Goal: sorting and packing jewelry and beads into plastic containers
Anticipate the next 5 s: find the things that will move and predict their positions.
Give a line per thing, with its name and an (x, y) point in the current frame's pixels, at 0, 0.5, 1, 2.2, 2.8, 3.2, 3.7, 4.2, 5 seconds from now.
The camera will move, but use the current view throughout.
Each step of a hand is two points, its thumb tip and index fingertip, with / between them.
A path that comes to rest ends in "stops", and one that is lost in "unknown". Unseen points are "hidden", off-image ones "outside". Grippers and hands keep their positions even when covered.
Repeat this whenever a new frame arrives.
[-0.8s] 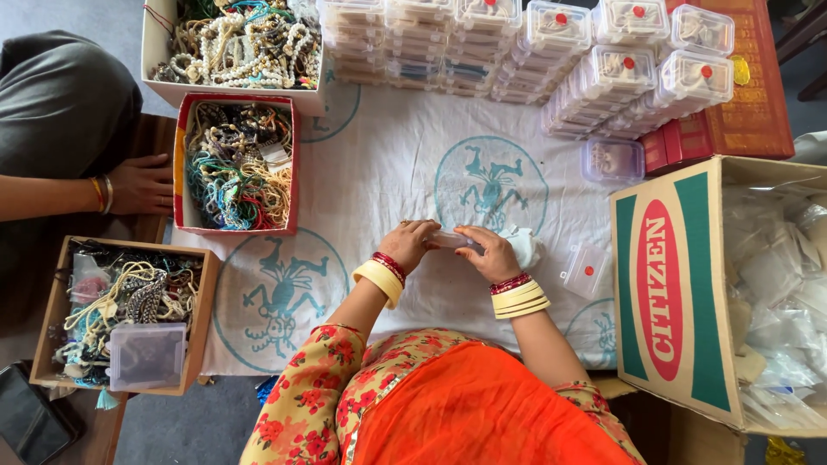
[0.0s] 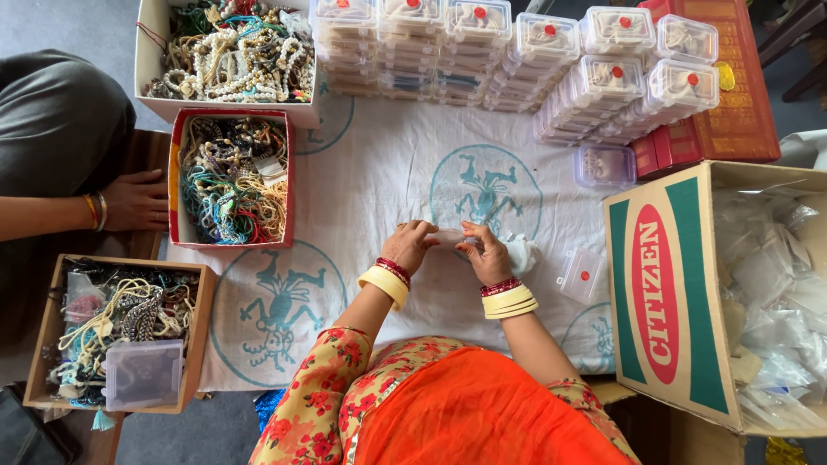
small clear plastic container: (450, 238) (449, 237) (445, 241) (597, 165) (610, 162) (611, 153) stops
crumpled white cloth: (521, 252) (521, 252) (521, 252) (521, 252) (521, 252) (521, 252) (475, 258) (491, 296) (579, 286)
small clear bag with red sticker: (580, 274) (580, 274) (580, 274) (580, 274) (580, 274) (580, 274) (580, 274) (580, 274) (560, 260)
left hand: (438, 240)/(433, 230) (433, 243)/(437, 233) (433, 249)/(416, 216) (402, 238)/(391, 223) (404, 240)/(392, 224) (406, 236)/(393, 220) (403, 229)/(391, 213) (403, 224)/(394, 210) (476, 325)/(477, 302)
right hand: (458, 243)/(467, 230) (462, 238)/(468, 234) (454, 250)/(465, 233) (573, 180)/(586, 153) (594, 173)/(605, 152) (542, 190)/(554, 175) (472, 272)/(474, 249) (491, 310)/(480, 289) (559, 281)/(559, 259)

